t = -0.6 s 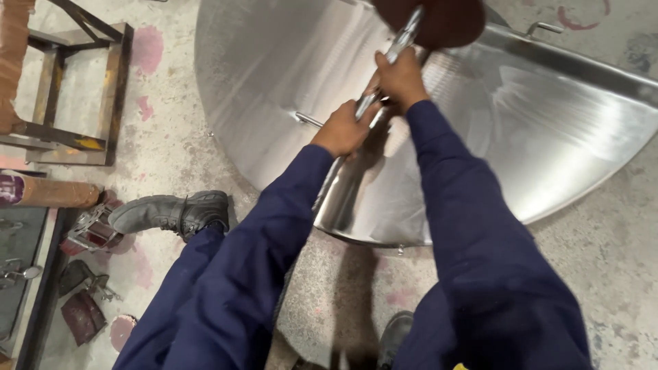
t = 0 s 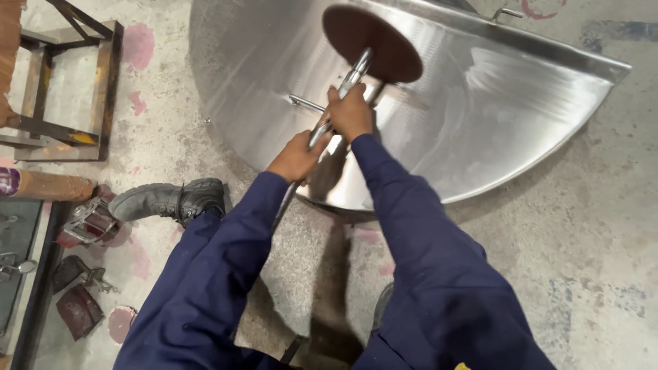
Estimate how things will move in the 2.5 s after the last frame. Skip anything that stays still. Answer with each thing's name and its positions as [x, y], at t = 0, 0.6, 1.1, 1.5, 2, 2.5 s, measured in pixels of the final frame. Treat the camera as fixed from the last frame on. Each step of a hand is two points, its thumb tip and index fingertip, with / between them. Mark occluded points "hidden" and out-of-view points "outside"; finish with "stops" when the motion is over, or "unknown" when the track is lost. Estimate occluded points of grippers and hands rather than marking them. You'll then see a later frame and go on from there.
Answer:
flexible-shaft grinder with maroon sanding disc: [350, 82] [330, 144] [383, 167] [323, 121] [306, 116] [329, 71]
left hand: [329, 133]/[320, 147] [302, 205]/[293, 203] [330, 316]/[329, 299] [278, 265]/[278, 225] [236, 232]/[242, 210] [287, 198]/[284, 178]
right hand: [331, 87]/[351, 92] [311, 146]/[324, 151] [384, 150]/[391, 153] [322, 121]/[329, 118] [289, 120]/[311, 114] [314, 68]/[330, 67]

